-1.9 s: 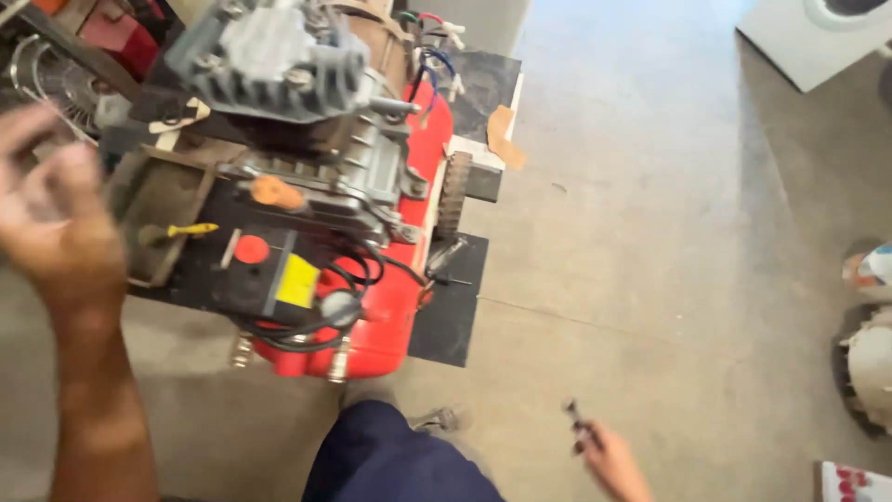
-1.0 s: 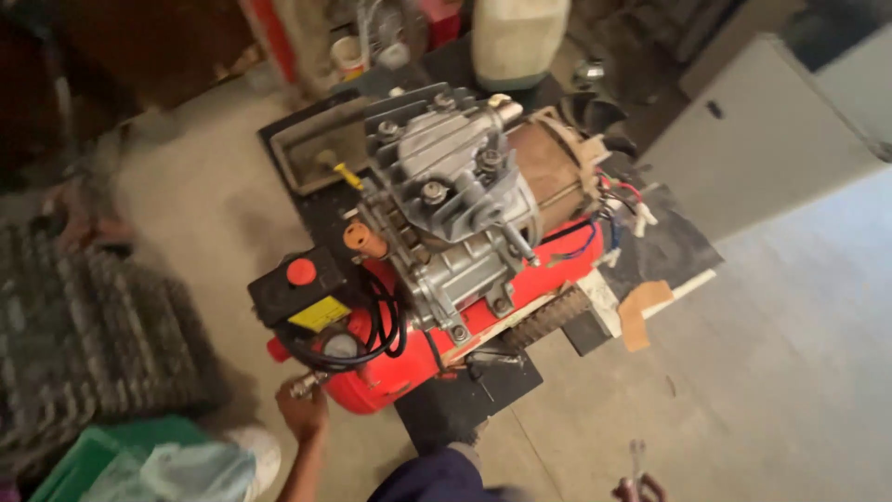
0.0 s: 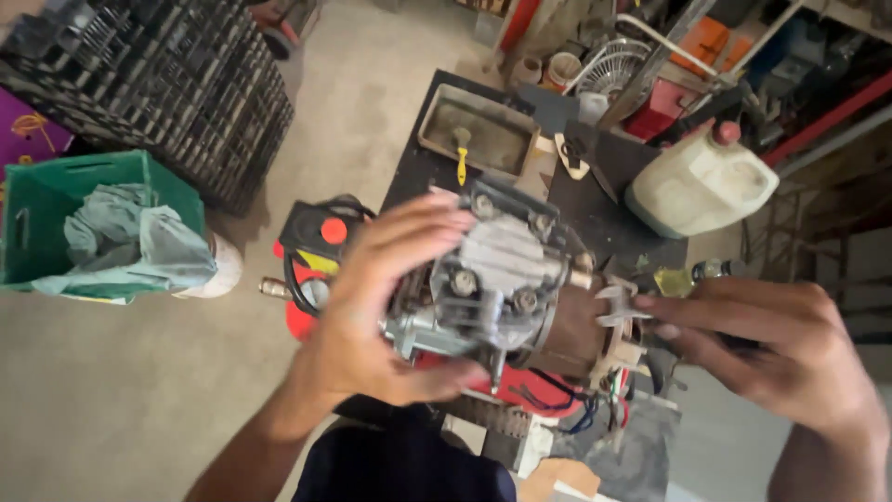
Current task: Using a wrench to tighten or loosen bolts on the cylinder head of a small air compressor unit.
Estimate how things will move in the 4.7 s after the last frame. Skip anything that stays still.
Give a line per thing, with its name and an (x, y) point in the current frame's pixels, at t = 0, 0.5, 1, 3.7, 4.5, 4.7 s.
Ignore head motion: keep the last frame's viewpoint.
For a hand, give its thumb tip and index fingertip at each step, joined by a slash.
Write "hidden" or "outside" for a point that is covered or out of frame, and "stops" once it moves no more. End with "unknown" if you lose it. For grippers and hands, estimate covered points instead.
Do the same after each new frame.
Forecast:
steel open-ended wrench: (669, 311) (612, 251) (604, 248) hidden (566, 197) (574, 206)
left hand: (487, 376)/(451, 233) (530, 346)/(493, 203) (531, 346)/(490, 219) (532, 333)/(410, 172) (531, 337)/(414, 179) (532, 343)/(418, 184)
right hand: (664, 340)/(640, 304) (624, 256)/(567, 265) (601, 274)/(551, 274) unknown

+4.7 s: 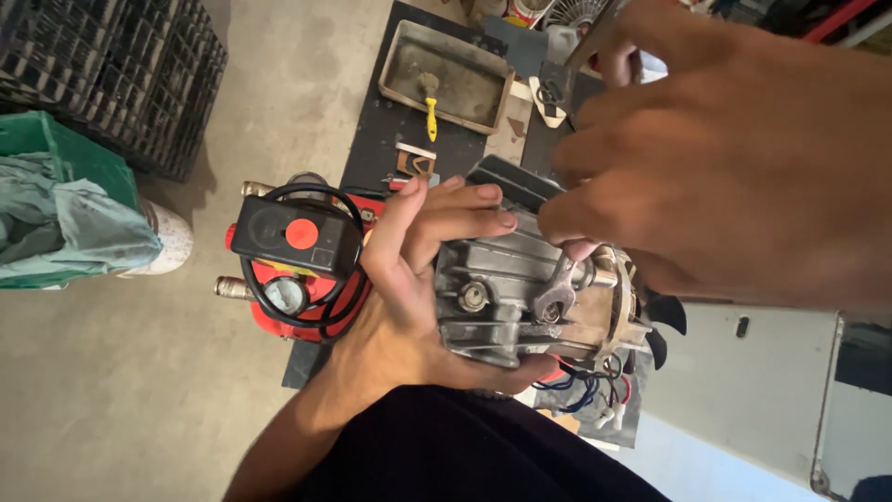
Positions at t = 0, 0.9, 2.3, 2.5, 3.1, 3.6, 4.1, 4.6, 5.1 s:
steel open-ended wrench: (599, 192) (649, 223) (673, 236) (687, 247) (704, 272) (773, 290) (731, 229) (736, 159) (633, 111)
left hand: (566, 366)/(427, 192) (561, 362)/(435, 194) (558, 368)/(462, 205) (556, 368)/(460, 209) (561, 375)/(457, 207) (553, 382)/(485, 240) (559, 417)/(502, 194) (536, 389)/(497, 155) (565, 314)/(487, 143)
right hand: (651, 230)/(618, 236) (693, 243)/(660, 259) (656, 306)/(550, 272) (661, 280)/(565, 276) (642, 301)/(570, 275) (750, 308)/(737, 257) (709, 246)/(666, 217) (707, 184)/(683, 147) (654, 159)/(609, 152)

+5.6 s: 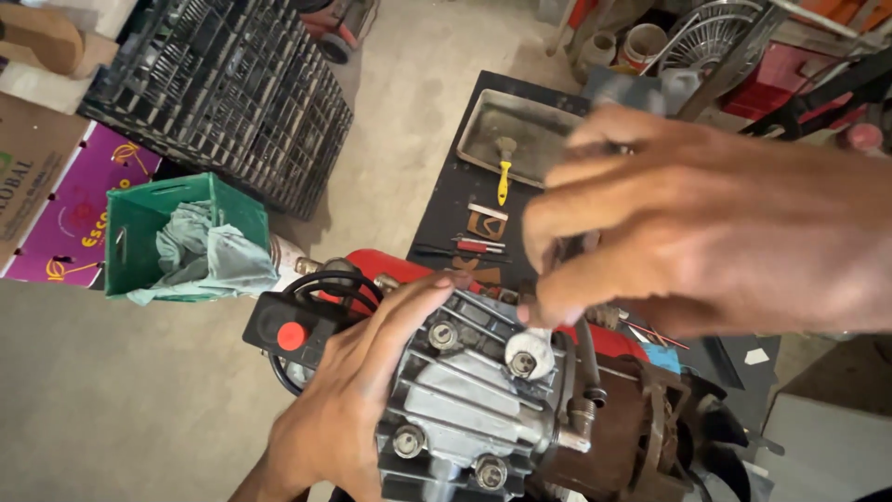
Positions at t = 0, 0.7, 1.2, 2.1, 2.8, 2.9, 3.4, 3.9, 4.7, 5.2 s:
steel open-ended wrench: (569, 251) (625, 275) (624, 256) (483, 235) (526, 232) (538, 234) (565, 246) (593, 263) (627, 295) (537, 375)
left hand: outside/(442, 284) outside/(446, 284) (448, 495)/(449, 277) (465, 477)/(442, 277) (421, 469)/(434, 287) (426, 478)/(433, 288) (401, 501)/(431, 292) outside/(431, 292) outside/(434, 294) outside/(404, 305)
right hand: (645, 346)/(553, 336) (629, 317)/(563, 324) (640, 314)/(547, 331) (553, 235)/(561, 304) (610, 327)/(513, 328) (607, 314)/(510, 327) (624, 319)/(512, 330) (596, 297)/(519, 327) (607, 320)/(548, 331) (543, 422)/(420, 423)

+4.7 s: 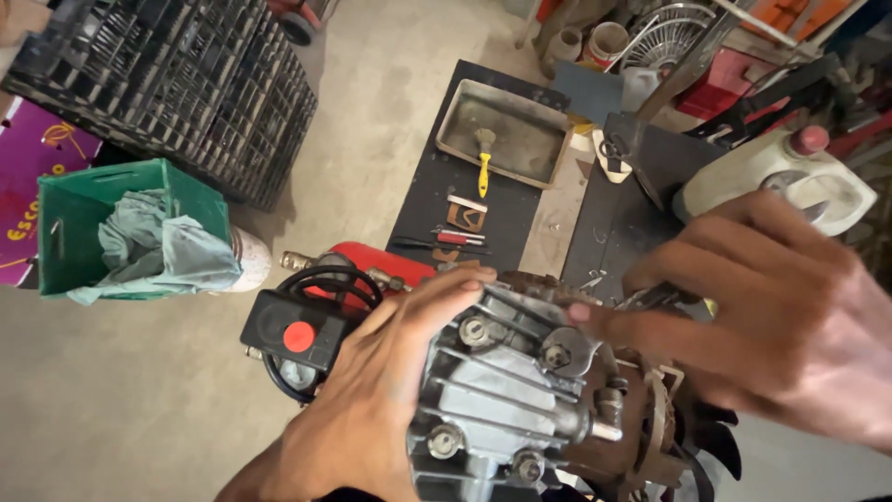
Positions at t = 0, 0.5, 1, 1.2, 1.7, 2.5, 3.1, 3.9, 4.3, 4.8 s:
steel open-ended wrench: (666, 282) (589, 362) (564, 400) (551, 425) (563, 440) (600, 487) outside outside outside outside
left hand: outside/(476, 283) outside/(450, 295) outside/(448, 319) outside/(434, 330) outside/(431, 322) outside/(449, 326) outside/(439, 327) outside/(489, 405) outside/(571, 391) outside
right hand: (643, 306)/(588, 319) (584, 409)/(473, 415) (571, 408)/(452, 433) (559, 424)/(466, 433) (542, 422)/(484, 444) (569, 471)/(483, 461) (549, 490)/(448, 459) outside outside outside

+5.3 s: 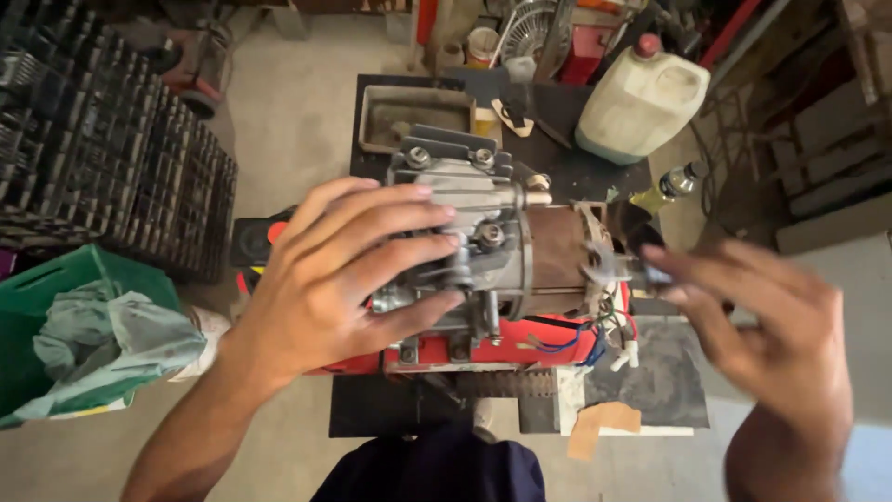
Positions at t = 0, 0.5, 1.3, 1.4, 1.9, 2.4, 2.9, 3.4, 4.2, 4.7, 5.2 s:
steel open-ended wrench: (658, 275) (581, 169) (587, 198) (594, 202) (616, 237) (600, 253) (478, 116) (450, 77) (501, 142) (486, 56) (386, 33)
left hand: (463, 305)/(450, 244) (434, 285)/(412, 202) (431, 309)/(410, 208) (430, 310)/(408, 209) (420, 310)/(407, 214) (417, 311)/(403, 200) (370, 306)/(350, 156) (376, 291)/(361, 140) (393, 300)/(369, 143) (392, 305)/(369, 134) (382, 285)/(360, 130)
right hand: (670, 294)/(656, 267) (600, 158)/(544, 186) (595, 209)/(532, 212) (597, 217)/(537, 220) (644, 256)/(563, 243) (576, 261)/(547, 230) (503, 114)/(442, 120) (490, 79)/(430, 103) (543, 180)/(462, 136) (533, 35)/(448, 80) (444, 13)/(385, 90)

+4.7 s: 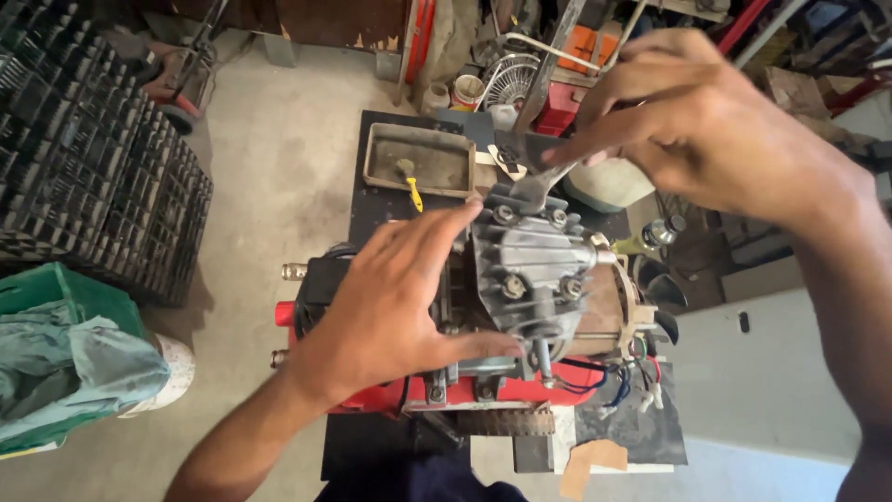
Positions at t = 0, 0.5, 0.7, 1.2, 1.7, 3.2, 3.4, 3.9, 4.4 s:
steel open-ended wrench: (592, 144) (502, 114) (499, 113) (533, 116) (547, 125) (780, 353) (859, 443) outside outside
left hand: (512, 358)/(480, 198) (501, 338)/(465, 192) (499, 330)/(463, 188) (505, 321)/(468, 199) (533, 334)/(475, 204) (654, 388)/(619, 302) (818, 460)/(822, 409) outside outside
right hand: (633, 131)/(560, 160) (555, 104)/(497, 162) (583, 133)/(498, 167) (603, 135)/(511, 172) (599, 153)/(509, 178) (799, 368)/(728, 338) (887, 467)/(799, 416) outside outside

